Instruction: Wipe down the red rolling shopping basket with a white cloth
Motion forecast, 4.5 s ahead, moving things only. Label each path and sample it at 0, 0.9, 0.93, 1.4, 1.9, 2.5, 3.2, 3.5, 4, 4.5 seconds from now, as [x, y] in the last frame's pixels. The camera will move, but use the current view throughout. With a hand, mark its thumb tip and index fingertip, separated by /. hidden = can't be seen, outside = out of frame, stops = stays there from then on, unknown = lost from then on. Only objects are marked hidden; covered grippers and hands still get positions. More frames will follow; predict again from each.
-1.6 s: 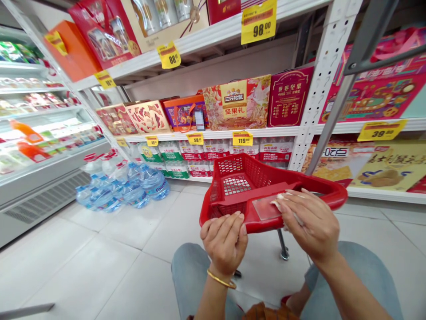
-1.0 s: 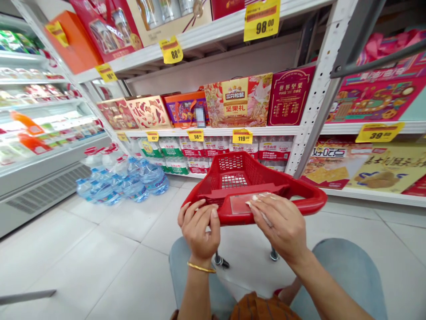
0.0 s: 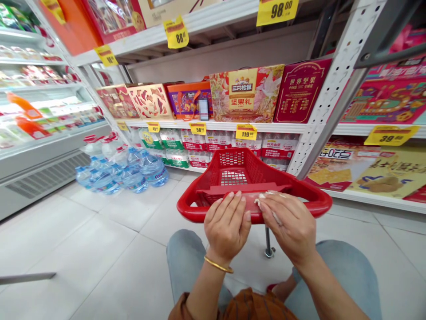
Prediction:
white cloth: [262, 199] [262, 202] [263, 202] [259, 203] [261, 201] [248, 204] [278, 203] [273, 206] [274, 221] [252, 205]
left hand: [247, 213]/[248, 199] [244, 212]/[248, 198] [244, 212]/[248, 198] [243, 212]/[247, 199] [242, 211]/[246, 198] [241, 211]/[245, 199] [233, 210]/[239, 199] [222, 207]/[229, 199] [231, 209]/[238, 202] [242, 207]/[246, 195]
right hand: [263, 206]/[259, 202] [262, 208]/[258, 205] [264, 208]/[260, 205] [263, 210]/[259, 204] [264, 208]/[260, 203] [251, 211]/[252, 204] [279, 208]/[278, 205] [273, 212]/[272, 208] [276, 206]/[271, 221] [253, 201]/[249, 202]

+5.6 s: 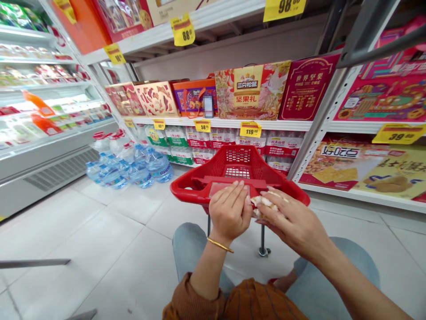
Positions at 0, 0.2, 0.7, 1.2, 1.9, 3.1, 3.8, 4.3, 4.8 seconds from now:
red rolling shopping basket: [237, 176] [237, 176] [239, 175] [240, 174] [244, 174] [242, 173] [242, 172] [236, 171] [241, 166]
white cloth: [262, 205] [273, 199] [248, 198] [254, 198] [271, 201] [289, 189] [276, 192] [283, 188] [274, 181]
left hand: [247, 199]/[251, 188] [248, 198]/[252, 188] [242, 200]/[248, 187] [244, 202]/[248, 188] [246, 198]/[250, 187] [247, 194]/[252, 183] [244, 193]/[250, 183] [240, 189]/[245, 180] [226, 186]/[231, 177]
right hand: [263, 217]/[258, 206] [271, 203]/[264, 191] [251, 210]/[240, 195] [257, 217]/[245, 204] [279, 217]/[264, 209] [288, 196]/[284, 184] [275, 197]/[270, 191] [284, 184]/[277, 183] [275, 179]/[269, 179]

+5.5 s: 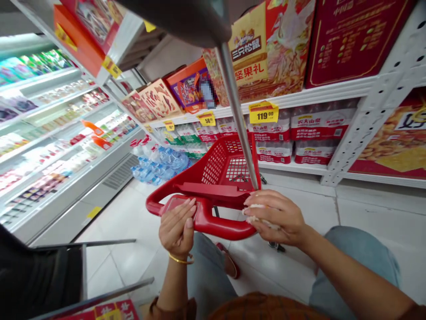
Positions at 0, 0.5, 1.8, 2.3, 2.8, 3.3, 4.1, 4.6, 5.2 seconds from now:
red rolling shopping basket: [220, 185] [215, 188] [210, 191] [208, 189] [207, 188] [210, 190] [207, 194] [206, 198] [220, 200]
white cloth: [255, 213] [253, 214] [235, 216] [246, 207] [241, 210] [245, 209] [247, 212] [238, 224] [239, 221]
left hand: [189, 216]/[195, 207] [188, 214]/[196, 204] [218, 220]/[224, 209] [218, 219]/[224, 209] [214, 220]/[222, 212] [210, 223]/[218, 216] [211, 228]/[221, 223] [226, 239]/[231, 231] [216, 244]/[223, 238]
right hand: [251, 219]/[244, 214] [246, 212]/[240, 208] [230, 225]/[224, 221] [244, 208]/[237, 202] [242, 214]/[234, 208] [246, 214]/[235, 208] [249, 214]/[238, 211] [241, 234]/[232, 226] [245, 234]/[235, 219]

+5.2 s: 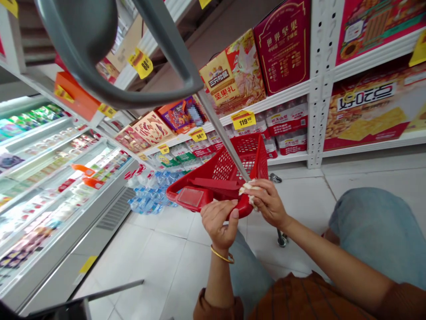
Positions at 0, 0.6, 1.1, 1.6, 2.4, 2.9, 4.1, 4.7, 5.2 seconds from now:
red rolling shopping basket: [230, 178] [237, 176] [240, 176] [238, 177] [223, 178] [217, 181] [230, 186] [237, 179] [243, 175]
white cloth: [248, 191] [247, 197] [261, 192] [258, 192] [249, 201] [242, 209] [258, 176] [228, 148] [241, 180]
left hand: [235, 209]/[239, 205] [237, 209]/[240, 205] [237, 208]/[241, 206] [237, 208]/[240, 204] [251, 204]/[243, 191] [248, 207]/[242, 200] [235, 190]/[213, 158] [217, 164]/[216, 123] [216, 163]/[217, 124]
right hand: [254, 199]/[245, 191] [252, 210]/[242, 198] [263, 206]/[261, 196] [261, 206]/[257, 194] [246, 183]/[256, 185] [221, 188]/[203, 190] [259, 186]/[256, 171] [229, 166]/[226, 142] [249, 192]/[239, 182]

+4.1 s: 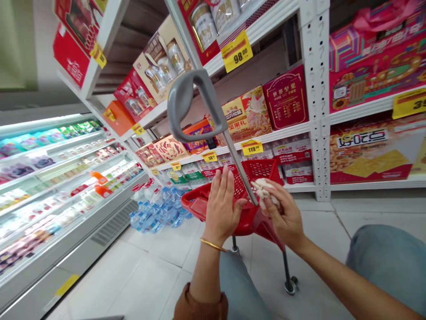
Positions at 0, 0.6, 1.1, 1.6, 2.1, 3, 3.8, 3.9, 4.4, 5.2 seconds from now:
red rolling shopping basket: [243, 197] [249, 192] [253, 190] [254, 190] [254, 191] [251, 195] [252, 191] [253, 190] [250, 193] [250, 196]
white cloth: [265, 193] [242, 168] [250, 197] [246, 181] [250, 175] [251, 193] [251, 209] [252, 209] [261, 218] [255, 218]
left hand: [246, 201]/[232, 174] [233, 179]/[236, 149] [233, 178]/[237, 150] [236, 192]/[241, 167] [237, 191]/[242, 160] [238, 179]/[237, 149] [259, 216]/[246, 190] [260, 218]/[248, 191] [258, 221]/[255, 204] [248, 224]/[255, 212]
right hand: [266, 201]/[264, 188] [242, 182]/[242, 163] [257, 209]/[249, 197] [245, 192]/[241, 177] [249, 180]/[246, 163] [247, 198]/[241, 186] [254, 224]/[252, 208] [255, 224]/[254, 208] [263, 228]/[262, 213] [254, 230]/[256, 213]

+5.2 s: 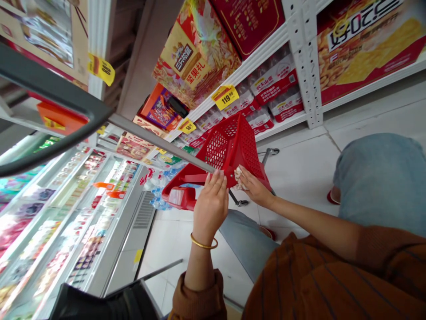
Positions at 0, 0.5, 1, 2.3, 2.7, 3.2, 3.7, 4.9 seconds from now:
red rolling shopping basket: [221, 162] [226, 165] [225, 168] [228, 160] [231, 158] [232, 158] stops
white cloth: [239, 178] [238, 190] [240, 193] [236, 188] [233, 182] [239, 185] [242, 183] [236, 182]
left hand: [226, 191]/[231, 176] [222, 205]/[227, 191] [224, 197]/[224, 182] [219, 198]/[222, 182] [228, 193]/[231, 178] [229, 195]/[230, 181] [231, 195]/[232, 181] [237, 189]/[237, 173]
right hand: [241, 187]/[237, 174] [242, 198]/[236, 186] [243, 201]/[240, 187] [239, 196]/[234, 186] [235, 193]/[233, 178] [243, 193]/[236, 184] [243, 188]/[240, 190] [235, 189]/[237, 176]

